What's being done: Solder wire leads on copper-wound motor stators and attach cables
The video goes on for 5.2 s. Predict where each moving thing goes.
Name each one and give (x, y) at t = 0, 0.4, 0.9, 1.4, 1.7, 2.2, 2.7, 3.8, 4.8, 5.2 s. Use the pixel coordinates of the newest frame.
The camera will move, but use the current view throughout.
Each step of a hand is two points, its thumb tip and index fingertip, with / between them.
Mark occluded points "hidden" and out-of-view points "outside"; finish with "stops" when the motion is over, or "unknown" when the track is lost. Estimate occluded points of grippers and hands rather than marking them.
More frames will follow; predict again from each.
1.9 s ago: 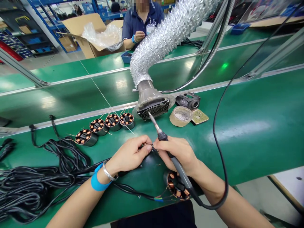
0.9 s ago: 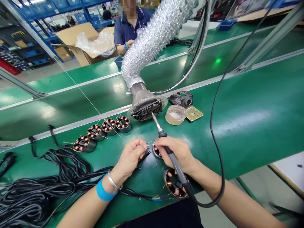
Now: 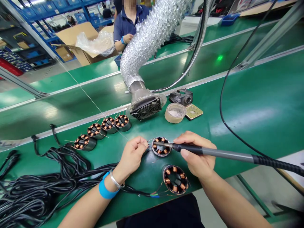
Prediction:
soldering iron with grey handle: (209, 152) (206, 156) (207, 171) (209, 169) (197, 160) (179, 164) (176, 163) (200, 173) (207, 184) (210, 193)
left hand: (147, 144)/(144, 149) (148, 144)/(145, 150) (148, 144)/(145, 150) (149, 144)/(145, 150) (150, 144)/(145, 151) (150, 147)/(147, 154) (151, 147)/(146, 153) (150, 148)/(147, 155) stops
right hand: (181, 150)/(177, 144) (180, 154)/(173, 147) (180, 164)/(172, 157) (183, 161)/(174, 154) (176, 147)/(174, 136) (160, 149)/(154, 149) (157, 150)/(156, 148) (175, 157)/(170, 143) (179, 171)/(172, 165) (181, 176)/(172, 170)

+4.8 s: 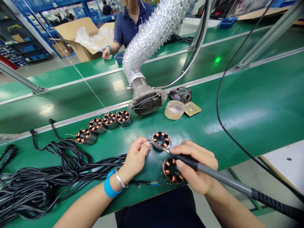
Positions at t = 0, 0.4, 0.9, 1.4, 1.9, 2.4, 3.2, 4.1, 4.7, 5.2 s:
soldering iron with grey handle: (205, 169) (208, 176) (205, 177) (206, 178) (209, 178) (212, 175) (205, 139) (173, 149) (176, 149) (176, 149)
right hand: (180, 159)/(173, 154) (182, 164)/(173, 158) (179, 164)/(172, 159) (180, 165)/(172, 159) (183, 166)/(176, 158) (185, 162)/(180, 155) (192, 126)/(192, 118) (160, 140)/(158, 140) (162, 143)/(159, 139) (161, 145)/(159, 140)

